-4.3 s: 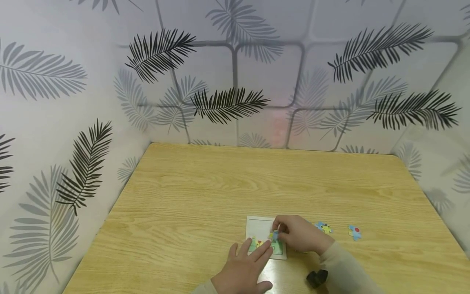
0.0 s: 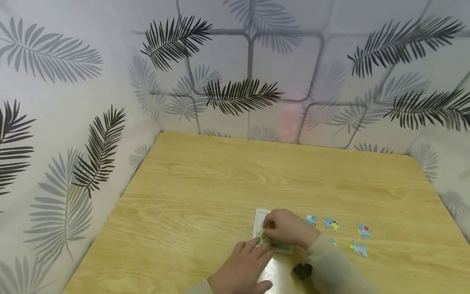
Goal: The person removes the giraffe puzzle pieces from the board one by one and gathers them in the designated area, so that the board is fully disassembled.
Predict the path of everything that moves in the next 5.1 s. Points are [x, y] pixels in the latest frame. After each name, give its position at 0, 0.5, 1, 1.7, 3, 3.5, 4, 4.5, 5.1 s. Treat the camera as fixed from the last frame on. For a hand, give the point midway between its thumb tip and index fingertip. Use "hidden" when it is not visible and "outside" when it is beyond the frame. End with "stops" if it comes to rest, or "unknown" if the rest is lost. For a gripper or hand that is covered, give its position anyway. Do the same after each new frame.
green corner puzzle piece with yellow edge: [261, 237] [259, 235] [261, 236] [260, 236] [263, 235] [281, 233] [305, 250] [307, 257] [309, 260]
right hand: [262, 225] [259, 227] [261, 230] [261, 229] [264, 225] [281, 221] [301, 237] [304, 244] [307, 247]

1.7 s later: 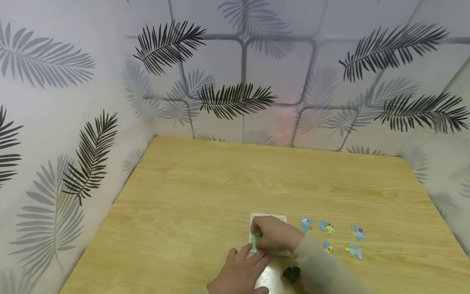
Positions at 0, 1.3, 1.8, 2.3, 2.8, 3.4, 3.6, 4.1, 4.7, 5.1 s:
green corner puzzle piece with yellow edge: [256, 240] [259, 239] [277, 237] [300, 253] [303, 260] [305, 263] [306, 265] stops
right hand: [257, 232] [259, 229] [276, 225] [296, 240] [299, 247] [303, 250] [303, 252] [303, 252] [275, 236] [271, 234]

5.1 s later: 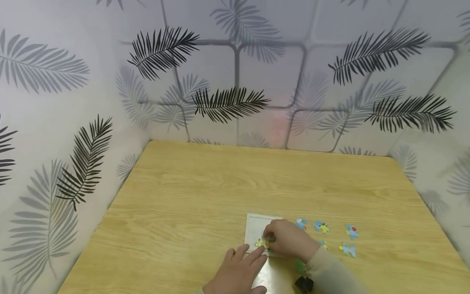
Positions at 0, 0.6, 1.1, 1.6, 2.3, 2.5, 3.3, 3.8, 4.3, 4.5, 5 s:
yellow and green giraffe legs puzzle piece: [262, 243] [262, 244] [259, 243] [258, 243] [259, 247] [260, 246] [278, 241] [298, 241] [308, 242] [314, 243] [319, 248]
left hand: [266, 263] [273, 269] stops
right hand: [266, 234] [265, 234] [257, 239] [259, 238] [262, 239] [263, 238] [278, 231] [294, 231] [304, 233] [308, 234] [312, 238]

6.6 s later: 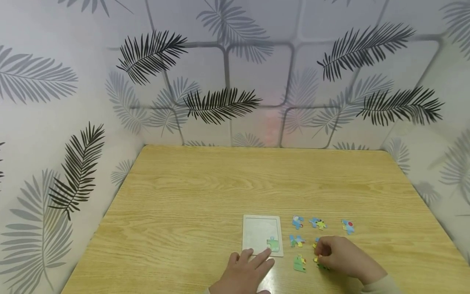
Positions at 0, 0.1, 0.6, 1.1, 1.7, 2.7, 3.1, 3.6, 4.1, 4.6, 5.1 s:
green corner puzzle piece with blue tab: [272, 244] [272, 244] [272, 244] [270, 240] [270, 242] [271, 243] [272, 243] [275, 245] [296, 246] [327, 256] [347, 270]
right hand: [313, 251] [313, 251] [302, 240] [265, 235] [265, 239] [265, 238] [268, 241] [272, 234] [294, 236] [320, 243] [335, 253]

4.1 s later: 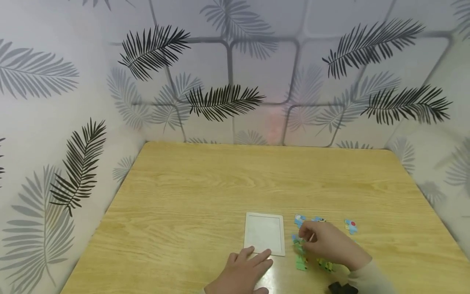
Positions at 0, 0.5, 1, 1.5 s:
green corner puzzle piece with blue tab: [299, 246] [330, 256] [349, 270] [351, 270]
right hand: [297, 235] [323, 243] [338, 252] [339, 253]

